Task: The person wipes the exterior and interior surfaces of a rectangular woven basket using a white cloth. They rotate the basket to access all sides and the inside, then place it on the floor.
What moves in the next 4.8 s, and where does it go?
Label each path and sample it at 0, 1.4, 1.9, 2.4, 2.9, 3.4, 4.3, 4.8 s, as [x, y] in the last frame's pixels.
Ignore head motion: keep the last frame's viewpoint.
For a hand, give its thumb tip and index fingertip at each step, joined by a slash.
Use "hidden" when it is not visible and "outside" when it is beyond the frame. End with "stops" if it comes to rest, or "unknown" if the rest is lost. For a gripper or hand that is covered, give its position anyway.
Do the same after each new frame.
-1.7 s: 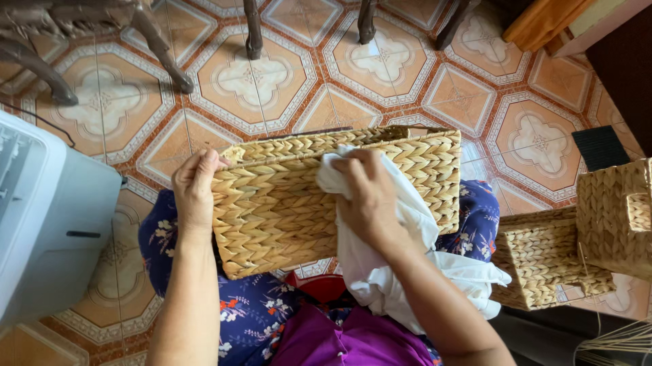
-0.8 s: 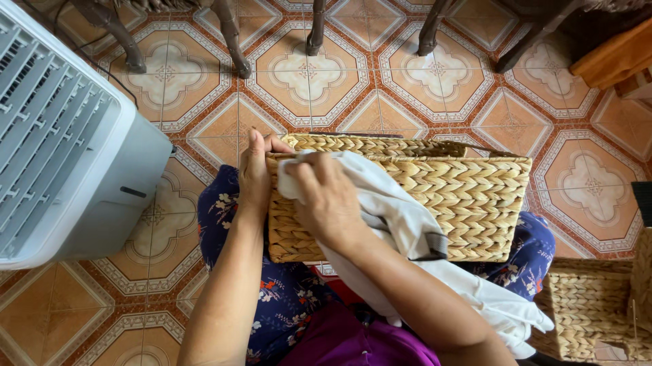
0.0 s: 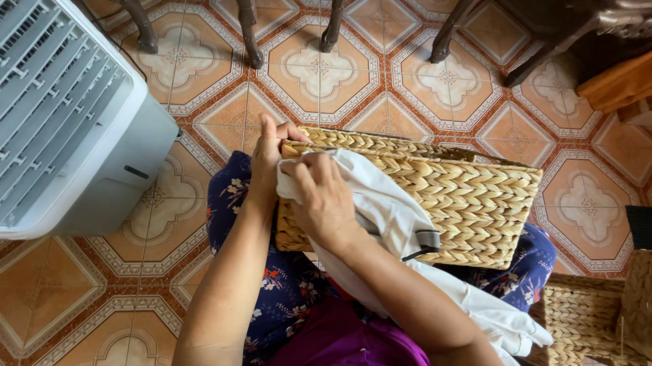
white cloth: [389, 226] [427, 265] [469, 284] [470, 278] [477, 264] [467, 258] [459, 279] [457, 276]
left hand: [261, 117]/[304, 148] [279, 112]/[305, 140] [291, 109]/[312, 131] [300, 106]/[313, 130] [299, 105]/[311, 128] [299, 105]/[311, 127] [297, 104]/[307, 128] [292, 111]/[305, 134]
right hand: [302, 196]/[290, 168] [349, 247]/[336, 222] [398, 251]/[396, 224] [466, 218]/[487, 194] [515, 195]/[543, 174] [467, 194]/[482, 161] [455, 240]/[467, 215] [377, 237]/[388, 209]

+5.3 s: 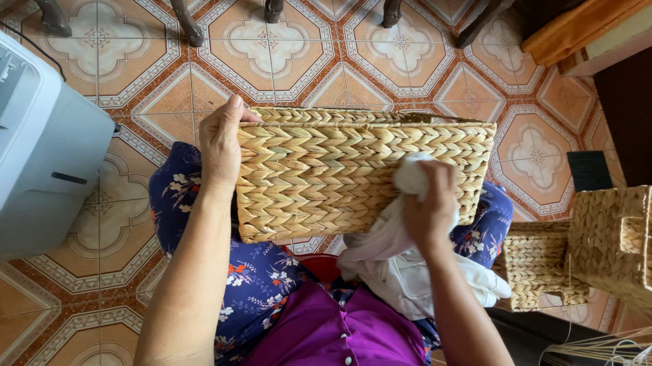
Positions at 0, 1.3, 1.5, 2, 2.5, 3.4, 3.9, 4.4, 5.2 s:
rectangular woven basket: [362, 173] [362, 184] [362, 183] [363, 182] [367, 171] [374, 143] [373, 135] stops
white cloth: [397, 254] [421, 273] [425, 268] [443, 261] [440, 238] [471, 212] [390, 163] [424, 197] [408, 204]
left hand: [232, 100]/[255, 125] [222, 132]/[242, 121] [215, 138]/[240, 119] [236, 106]/[262, 128] [272, 185]/[243, 123] [268, 71]/[275, 65] [262, 61]/[275, 61] [262, 56]/[274, 62] [251, 57]/[270, 47]
right hand: [414, 188]/[420, 164] [474, 222]/[494, 212] [472, 222]/[488, 207] [516, 205]/[524, 184] [520, 162]/[528, 144] [577, 152]/[588, 144] [294, 125]/[283, 100] [474, 126]/[493, 105] [441, 128]/[461, 105]

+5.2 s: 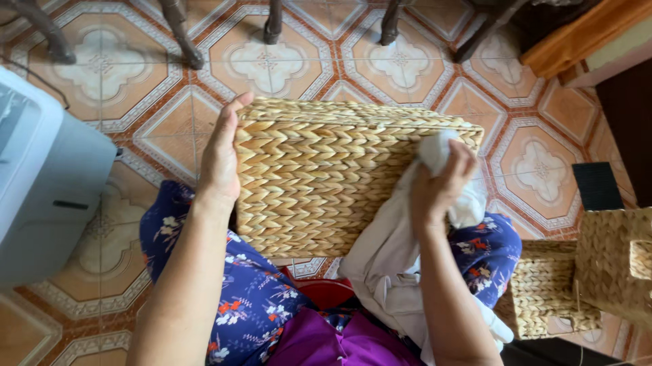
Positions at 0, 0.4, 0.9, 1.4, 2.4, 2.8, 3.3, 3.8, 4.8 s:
rectangular woven basket: [351, 179] [354, 179] [347, 177] [351, 181] [351, 182] [348, 183] [351, 189] [346, 182] [349, 202]
white cloth: [397, 244] [348, 217] [373, 236] [380, 233] [339, 238] [381, 264] [397, 268] [407, 280] [409, 291]
left hand: [228, 112]/[249, 98] [224, 117]/[246, 106] [222, 113]/[245, 111] [233, 113]/[249, 110] [226, 113]/[245, 109] [227, 114]/[245, 110] [230, 114]/[247, 110] [238, 145]/[230, 118] [244, 149]/[231, 124]
right hand: [428, 166]/[446, 144] [281, 166]/[271, 137] [398, 162]/[407, 141] [337, 187]/[340, 158] [265, 205]/[248, 176] [384, 203]/[393, 184] [345, 230]/[344, 206] [442, 216]/[458, 200] [448, 235]/[461, 215]

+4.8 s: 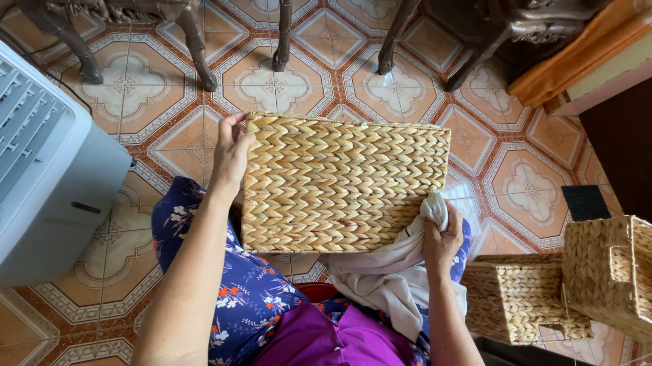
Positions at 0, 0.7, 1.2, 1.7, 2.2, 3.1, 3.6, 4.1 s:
rectangular woven basket: [344, 183] [350, 165] [349, 161] [347, 161] [351, 159] stops
white cloth: [397, 269] [501, 264] [357, 213] [379, 232] [360, 228] [393, 234] [400, 235] [400, 224]
left hand: [255, 131]/[244, 111] [256, 106]/[260, 97] [259, 102]/[265, 93] [258, 104]/[262, 94] [257, 105]/[260, 92] [259, 102]/[263, 90] stops
right hand: [433, 218]/[444, 200] [588, 230]/[596, 217] [287, 192]/[293, 160] [365, 191]/[366, 165] [290, 226]/[268, 205] [341, 220]/[338, 194] [378, 200]/[383, 171] [428, 173]/[440, 154]

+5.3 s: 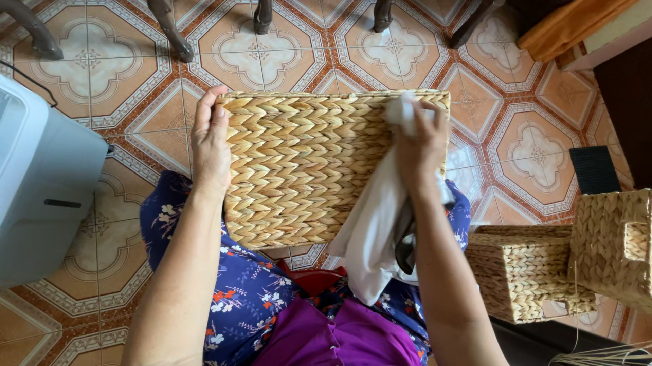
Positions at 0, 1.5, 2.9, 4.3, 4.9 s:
white cloth: [382, 219] [345, 218] [354, 240] [384, 219] [406, 246]
left hand: [221, 108]/[225, 91] [174, 114]/[218, 93] [214, 117]/[221, 95] [222, 114]/[220, 91] [228, 109]/[224, 85]
right hand: [397, 126]/[410, 102] [326, 156]/[317, 119] [330, 211]/[320, 185] [383, 161]/[393, 135] [363, 224]/[359, 198]

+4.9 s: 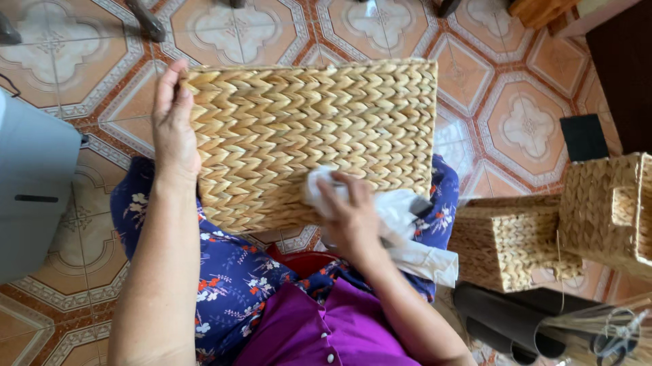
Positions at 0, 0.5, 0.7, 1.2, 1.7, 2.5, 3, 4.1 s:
white cloth: [389, 222] [394, 222] [384, 227] [343, 233] [327, 222] [343, 231] [349, 237] [378, 214]
left hand: [186, 87]/[179, 59] [185, 89]/[177, 60] [182, 91]/[171, 61] [178, 97]/[170, 67] [181, 98]/[170, 67] [174, 98]/[171, 65] [186, 101]/[170, 68] [185, 103]/[169, 71]
right hand: [345, 202]/[338, 175] [408, 196]/[416, 168] [353, 208]/[349, 180] [277, 230]/[255, 204] [253, 211]/[239, 176] [270, 234]/[249, 207] [304, 231]/[290, 206] [417, 160]/[429, 144]

